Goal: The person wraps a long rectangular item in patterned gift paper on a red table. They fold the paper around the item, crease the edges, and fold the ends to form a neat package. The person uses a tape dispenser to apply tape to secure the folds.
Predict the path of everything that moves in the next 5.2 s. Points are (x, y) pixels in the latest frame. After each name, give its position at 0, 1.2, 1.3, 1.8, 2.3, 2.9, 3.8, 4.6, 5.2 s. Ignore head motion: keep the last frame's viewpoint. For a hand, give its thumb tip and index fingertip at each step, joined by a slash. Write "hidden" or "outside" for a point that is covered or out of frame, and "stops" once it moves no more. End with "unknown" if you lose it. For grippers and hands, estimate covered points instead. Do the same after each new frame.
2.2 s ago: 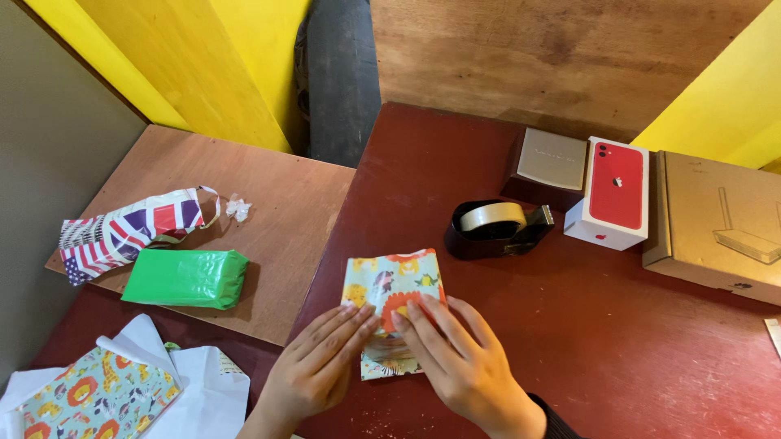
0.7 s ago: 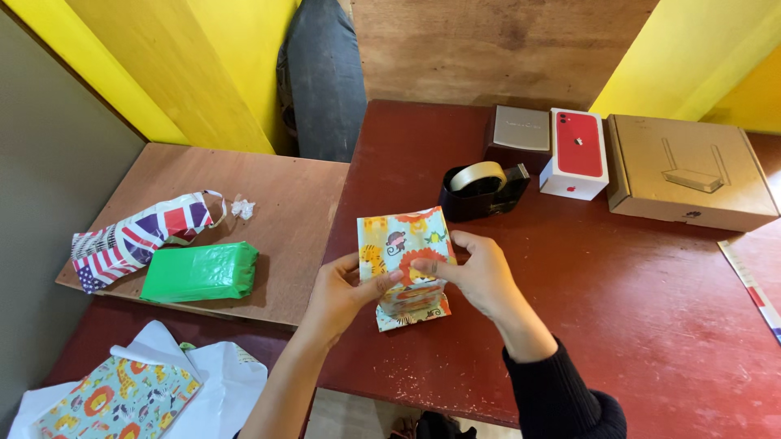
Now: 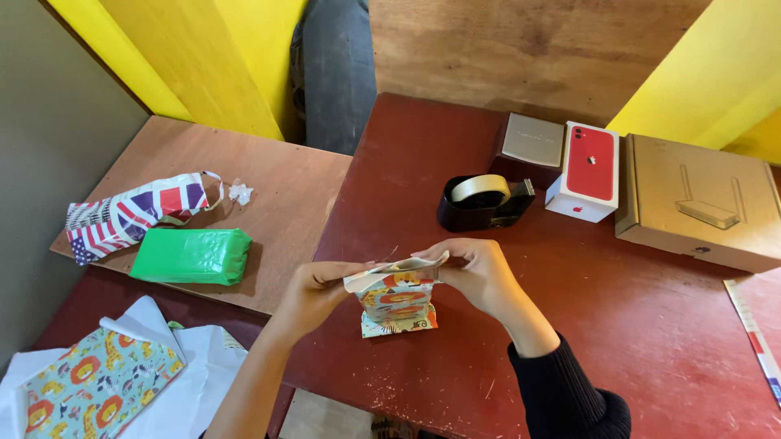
package in animal-print gift paper: (397, 296) (396, 305) (398, 304) (395, 305) (394, 306) (396, 300) (396, 291) (393, 278) (398, 266)
left hand: (363, 281)/(374, 264) (347, 309)/(366, 282) (348, 304)/(363, 281) (365, 316)/(383, 285) (362, 314)/(374, 288) (364, 322)/(378, 290) (360, 280)/(349, 273) (345, 261)/(338, 259) (349, 225)/(359, 204)
right hand: (425, 273)/(419, 264) (450, 298)/(417, 273) (453, 300)/(420, 271) (429, 308)/(402, 276) (434, 313)/(419, 279) (434, 312)/(419, 280) (421, 270)/(435, 262) (420, 249)/(437, 243) (422, 242)/(441, 244)

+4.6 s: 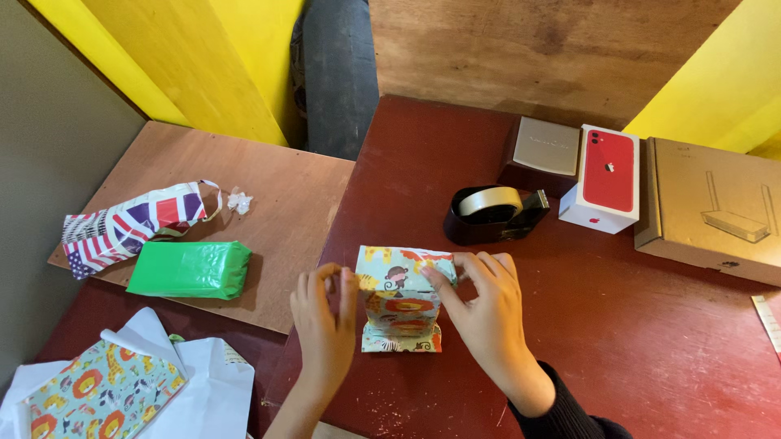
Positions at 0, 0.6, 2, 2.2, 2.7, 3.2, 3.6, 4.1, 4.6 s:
left hand: (351, 280)/(344, 277) (355, 245)/(366, 221) (375, 267)/(377, 251) (395, 303)/(405, 273) (402, 296)/(398, 268) (396, 293)/(401, 270) (392, 298)/(399, 275) stops
right hand: (431, 272)/(449, 265) (433, 264)/(453, 266) (418, 303)/(404, 284) (426, 303)/(412, 286) (429, 300)/(426, 265) (426, 319)/(429, 268) (431, 320)/(454, 269) (465, 279)/(451, 314) (449, 274)/(449, 277)

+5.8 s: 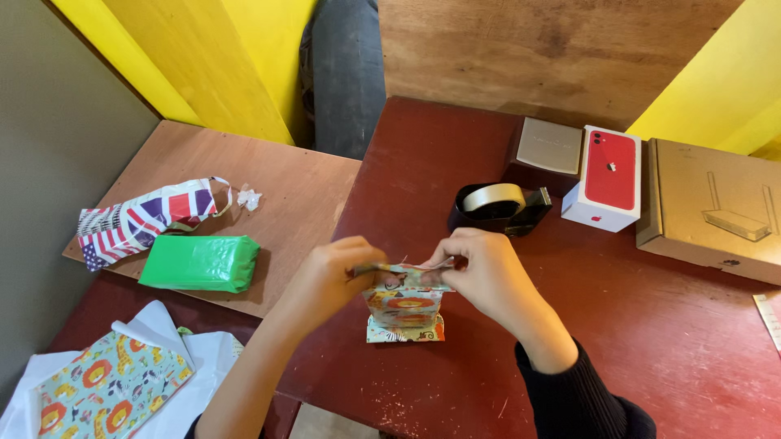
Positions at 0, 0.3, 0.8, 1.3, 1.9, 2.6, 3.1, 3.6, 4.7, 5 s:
package in animal-print gift paper: (404, 302) (404, 304) (402, 301) (401, 305) (402, 314) (399, 305) (401, 307) (395, 305) (387, 310) (390, 312)
left hand: (379, 279)/(382, 265) (375, 282)/(380, 266) (368, 283)/(375, 271) (342, 302)/(368, 292) (347, 319)/(369, 309) (372, 319)/(391, 282) (367, 309)/(391, 284) (351, 300)/(370, 273) (357, 312)/(368, 269) (360, 307)/(372, 282)
right hand: (435, 272)/(437, 268) (433, 282)/(424, 271) (437, 289)/(425, 273) (442, 312)/(427, 285) (437, 326)/(430, 305) (424, 316)/(416, 286) (416, 316)/(419, 282) (423, 315)/(411, 281) (420, 318)/(410, 289) (422, 323)/(408, 293)

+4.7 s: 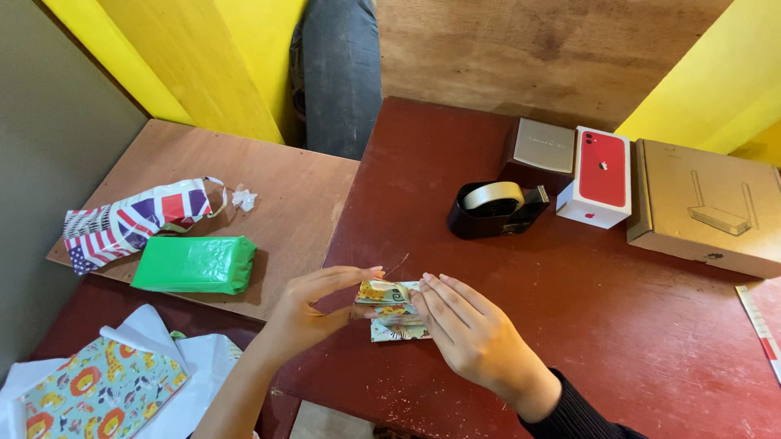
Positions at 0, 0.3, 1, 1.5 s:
left hand: (364, 313)/(375, 269) (367, 308)/(380, 282) (382, 315)/(385, 279) (387, 323)/(401, 297)
right hand: (428, 317)/(418, 288) (430, 322)/(416, 293) (428, 331)/(416, 307) (436, 333)/(419, 310)

